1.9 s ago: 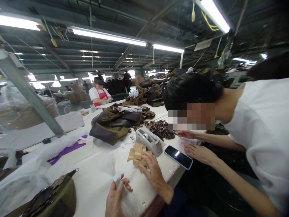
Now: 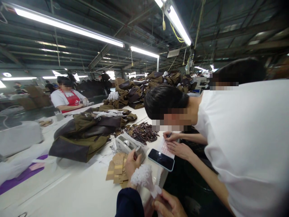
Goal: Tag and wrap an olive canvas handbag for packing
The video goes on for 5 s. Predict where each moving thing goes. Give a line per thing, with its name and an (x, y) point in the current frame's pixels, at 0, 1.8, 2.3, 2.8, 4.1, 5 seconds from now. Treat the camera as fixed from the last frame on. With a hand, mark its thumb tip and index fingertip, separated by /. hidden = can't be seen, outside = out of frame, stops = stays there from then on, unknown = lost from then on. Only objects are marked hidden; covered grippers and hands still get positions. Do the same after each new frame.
bundle of white plastic tag fasteners: (144, 178) hidden hidden hidden (146, 172) (146, 172)
left hand: (140, 155)/(138, 151) (133, 149)/(132, 148) (130, 150)/(128, 147) (131, 151)/(128, 147) outside outside

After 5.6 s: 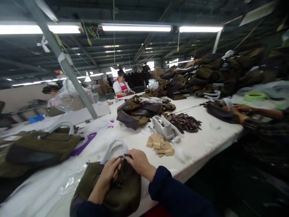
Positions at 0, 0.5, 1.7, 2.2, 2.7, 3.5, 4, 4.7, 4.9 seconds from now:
olive canvas handbag: (108, 190) (108, 191) (127, 155) stops
bundle of white plastic tag fasteners: (182, 154) (182, 154) (182, 154) (182, 154) (180, 153) (179, 154) (179, 150) (192, 159) (184, 152)
brown braided bag charm: (121, 171) (121, 177) (121, 175) (121, 170) (121, 166) stops
left hand: (122, 158)/(122, 164) (128, 163)/(126, 170) (134, 159)/(133, 169) unknown
right hand: (126, 158)/(127, 158) (134, 183)/(132, 176) (197, 159)/(197, 161) (193, 148)/(190, 148) (182, 144)/(176, 143) (180, 144)/(172, 142) (182, 141)/(176, 141) (182, 147)/(183, 150) (174, 140)/(175, 142)

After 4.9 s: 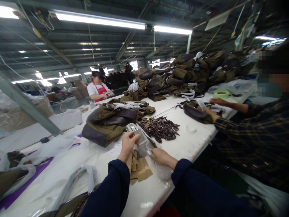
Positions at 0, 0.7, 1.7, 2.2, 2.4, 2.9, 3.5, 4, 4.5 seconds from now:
olive canvas handbag: (68, 208) (68, 208) (68, 208) (68, 208) (68, 208) (68, 208) outside outside outside
bundle of white plastic tag fasteners: (162, 169) hidden (155, 164) stops
brown braided bag charm: (79, 209) (79, 209) (79, 209) (79, 209) (79, 209) (79, 209) (89, 206) outside outside
single thin plastic tag loop: hidden hidden hidden (174, 190) outside outside hidden hidden outside
left hand: (141, 135)/(138, 136) (146, 143)/(142, 144) outside/(152, 216) unknown
right hand: (151, 155)/(152, 156) (152, 169)/(149, 157) (162, 168)/(162, 171) (177, 188)/(180, 194) outside outside outside outside outside

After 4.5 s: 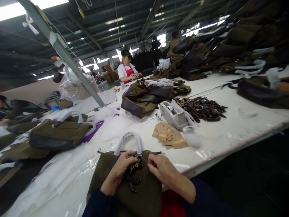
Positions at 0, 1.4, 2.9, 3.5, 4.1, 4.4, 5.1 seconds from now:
single thin plastic tag loop: (145, 161) (141, 155) (137, 156) (138, 156) hidden hidden hidden
left hand: (138, 159)/(138, 158) (135, 154)/(134, 160) (135, 156)/(136, 154) (136, 157)/(137, 154) (136, 156)/(135, 156) (135, 156)/(136, 155) (138, 157)/(136, 160)
right hand: (151, 165)/(152, 168) (147, 158)/(148, 159) (142, 159)/(142, 161) (142, 158)/(144, 158) (140, 158)/(142, 158) (139, 156)/(141, 156) (145, 158)/(144, 157)

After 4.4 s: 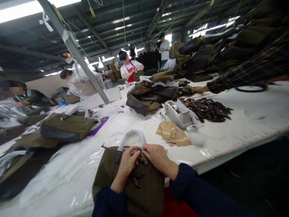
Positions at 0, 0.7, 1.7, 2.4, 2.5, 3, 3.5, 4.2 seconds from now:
olive canvas handbag: (129, 181) (129, 181) (129, 181) (132, 181) (132, 181) (131, 182) (130, 176) (122, 169)
brown braided bag charm: (141, 164) (143, 163) (145, 163) (152, 170) (152, 167) (150, 161) (147, 159) (153, 154)
left hand: (140, 150)/(140, 150) (142, 151)/(140, 154) (141, 152)/(141, 154) (142, 152)/(143, 152) (142, 150)/(143, 149) (143, 148)/(144, 147) (141, 149)/(141, 150) (141, 144)/(143, 149)
right hand: (143, 151)/(145, 151) (149, 152)/(148, 151) (146, 150)/(148, 152) (146, 157)/(148, 158) (146, 153)/(148, 155) unknown

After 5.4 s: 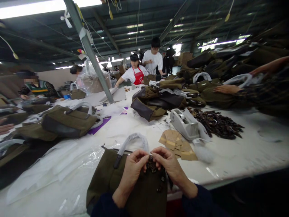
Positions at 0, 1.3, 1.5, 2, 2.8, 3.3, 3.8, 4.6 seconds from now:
olive canvas handbag: (128, 183) (128, 183) (128, 183) (128, 183) (128, 183) (128, 183) (128, 183) (126, 197)
brown braided bag charm: (154, 166) (152, 169) (152, 169) (152, 169) (154, 172) (152, 167) (152, 169) (143, 182)
left hand: (150, 156)/(149, 158) (149, 155)/(147, 159) (150, 156)/(147, 159) (150, 156)/(147, 160) (151, 155)/(149, 159) (150, 156)/(147, 155) (153, 167)/(152, 168) (145, 164)/(142, 171)
right hand: (152, 154)/(152, 155) (151, 155)/(150, 159) (151, 155)/(150, 159) (151, 155)/(150, 159) (151, 154)/(150, 160) (155, 156)/(153, 151) (158, 171)/(156, 169) (146, 167)/(148, 167)

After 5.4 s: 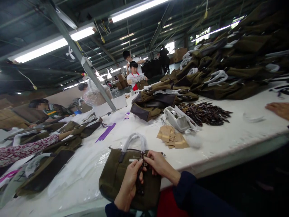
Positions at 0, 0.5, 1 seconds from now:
right hand: (145, 158)/(147, 159) (144, 160)/(141, 162) (143, 164)/(142, 166)

